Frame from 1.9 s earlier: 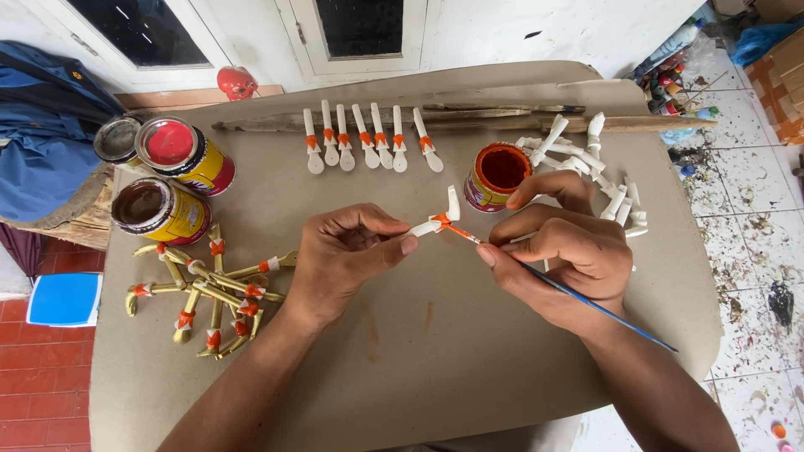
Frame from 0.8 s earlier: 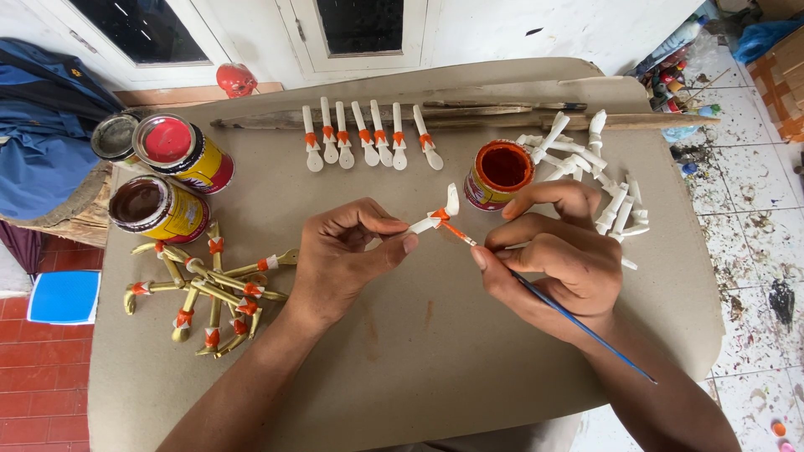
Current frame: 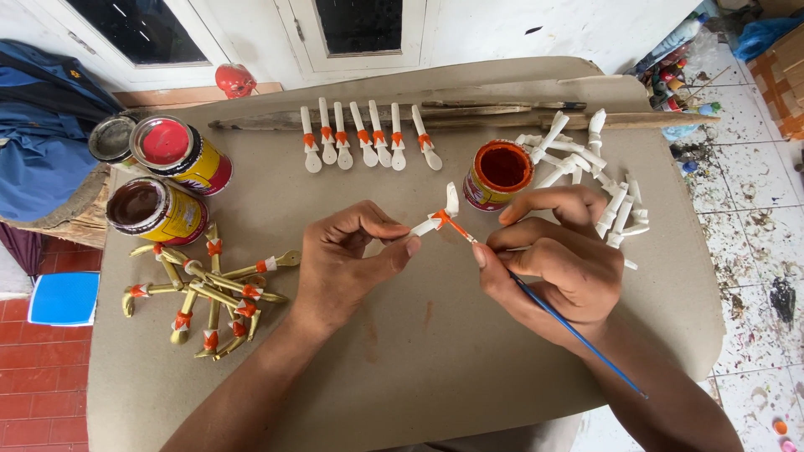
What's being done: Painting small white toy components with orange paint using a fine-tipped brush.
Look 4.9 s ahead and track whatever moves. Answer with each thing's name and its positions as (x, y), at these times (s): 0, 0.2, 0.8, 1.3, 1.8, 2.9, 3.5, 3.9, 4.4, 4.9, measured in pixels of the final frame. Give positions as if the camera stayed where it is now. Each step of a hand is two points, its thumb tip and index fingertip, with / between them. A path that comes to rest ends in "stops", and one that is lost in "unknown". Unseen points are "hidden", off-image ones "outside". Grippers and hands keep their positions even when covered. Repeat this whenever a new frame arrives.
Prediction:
blue fine-tipped paintbrush: (546, 308) (542, 310) (534, 317) (532, 319) (534, 320) (534, 321) stops
right hand: (476, 245)/(518, 276) (479, 239)/(517, 279) (474, 241)/(520, 288) (473, 244)/(522, 292) (475, 243)/(525, 291) (480, 238)/(515, 291) (480, 238)/(520, 295) stops

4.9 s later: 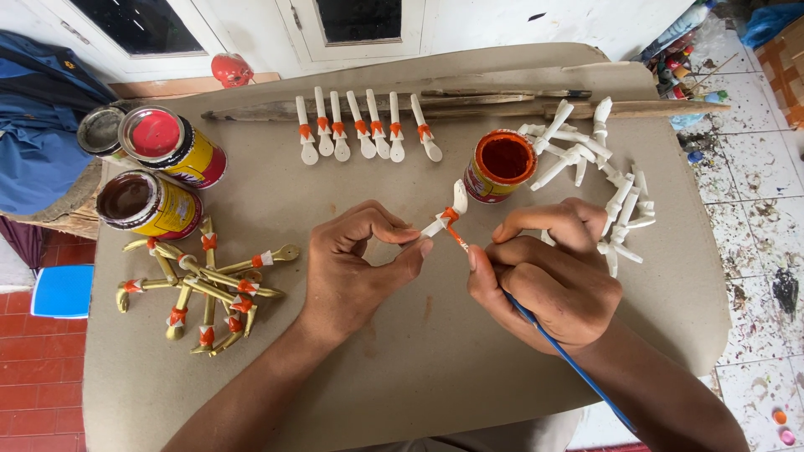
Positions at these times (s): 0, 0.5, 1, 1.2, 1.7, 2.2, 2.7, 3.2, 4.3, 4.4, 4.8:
blue fine-tipped paintbrush: (538, 326) (546, 328) (558, 322) (583, 322) (564, 321) (561, 319) (583, 332) (634, 265) (619, 237) stops
white toy leg with wide orange band: (447, 217) (447, 217) (448, 218) (443, 212) (448, 215) (448, 217) (446, 211) (420, 199) (270, 150) (272, 148) (280, 152)
left hand: (428, 246)/(412, 245) (428, 247)/(411, 247) (427, 248)/(412, 246) (423, 241)/(411, 234) (424, 242)/(416, 236) (427, 244)/(417, 240) (421, 237)/(415, 230) (396, 215)/(381, 194) (260, 119)/(262, 93) (261, 120)/(265, 98) (274, 115)/(276, 91)
right hand: (477, 242)/(525, 299) (482, 244)/(530, 301) (495, 236)/(540, 297) (516, 235)/(556, 296) (497, 237)/(543, 293) (493, 234)/(537, 290) (522, 245)/(562, 301) (568, 189)/(603, 245) (554, 169)/(575, 219) (553, 170)/(574, 217) (547, 171)/(569, 217)

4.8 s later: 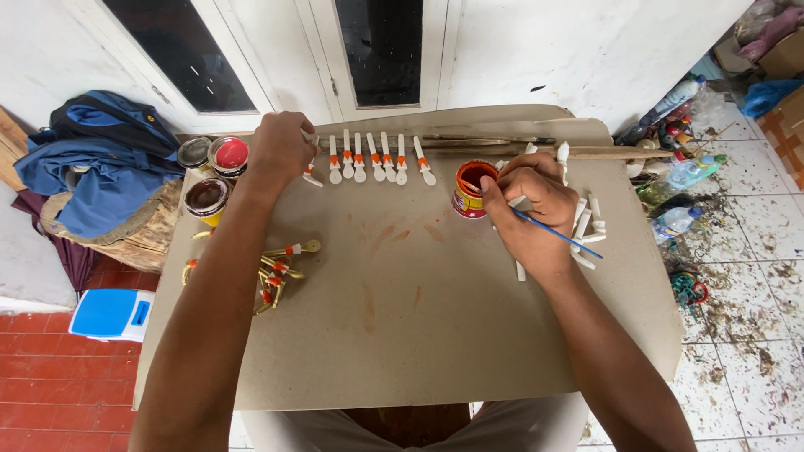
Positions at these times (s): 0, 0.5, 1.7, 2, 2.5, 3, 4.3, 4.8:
blue fine-tipped paintbrush: (533, 220) (529, 219) (569, 185) (570, 183) (565, 182) (561, 186) (570, 182) (559, 183)
white toy leg: (519, 264) (519, 264) (519, 264) (519, 264) (519, 264) (519, 264) (520, 279) (489, 241)
left hand: (308, 146)/(311, 130) (313, 151)/(319, 140) (461, 255)/(469, 247) (460, 248)/(467, 241) (458, 253)/(466, 243) (455, 254)/(461, 246) (510, 260)/(514, 265) (476, 237)/(488, 237)
right hand: (486, 175)/(502, 207) (484, 176)/(502, 206) (548, 140)/(559, 166) (545, 140)/(557, 164) (539, 141)/(550, 164) (537, 143)/(550, 167) (546, 138)/(549, 155) (534, 142)/(540, 156)

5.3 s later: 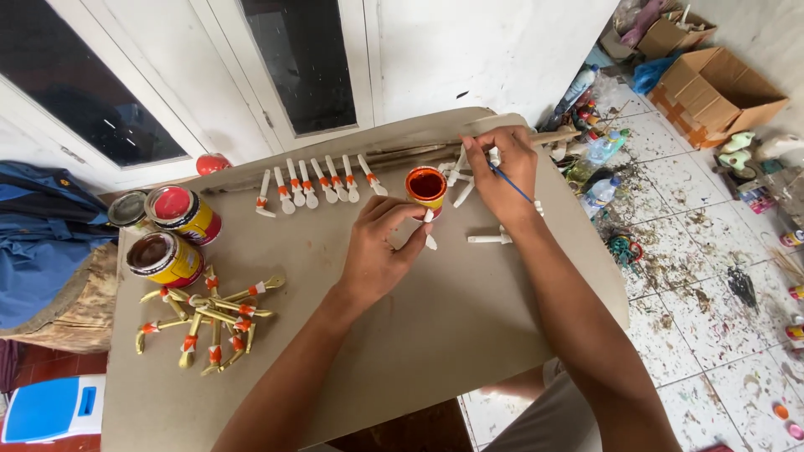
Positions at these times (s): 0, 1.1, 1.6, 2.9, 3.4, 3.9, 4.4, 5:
blue fine-tipped paintbrush: (496, 171) (493, 155) (474, 156) (447, 165) (457, 156) (480, 147) (494, 165) (479, 192)
white toy leg: (428, 230) (409, 211) (386, 204) (389, 208) (389, 209) (383, 209) (382, 208) (376, 205)
left hand: (427, 223)/(430, 216) (408, 203)/(408, 193) (386, 199)/(385, 191) (389, 203)/(390, 194) (387, 204)/(390, 194) (379, 199)/(380, 189) (376, 202)/(371, 194) (374, 197)/(363, 196)
right hand: (467, 139)/(475, 149) (464, 143)/(455, 143) (446, 160)/(451, 155) (427, 167)/(434, 170) (433, 159)/(441, 168) (482, 133)/(477, 147) (462, 165)/(473, 156) (426, 208)/(438, 201)

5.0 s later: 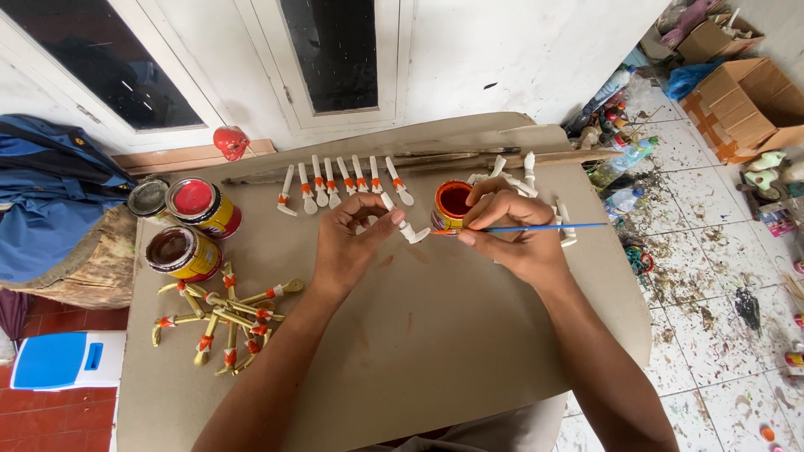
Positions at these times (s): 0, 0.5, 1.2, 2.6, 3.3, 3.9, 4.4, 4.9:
blue fine-tipped paintbrush: (518, 229) (497, 246) (498, 242) (499, 245) (500, 246) (507, 243) (501, 247) (508, 245)
left hand: (402, 215)/(389, 211) (406, 220)/(392, 216) (404, 219)/(390, 217) (406, 220)/(395, 215) (407, 220)/(397, 213) (410, 221)/(402, 211) stops
right hand: (458, 237)/(472, 232) (438, 248)/(458, 251) (438, 240)/(457, 246) (437, 242)/(459, 248) (439, 241)/(459, 247) (446, 236)/(462, 245) (440, 241)/(460, 249) (448, 237)/(464, 246)

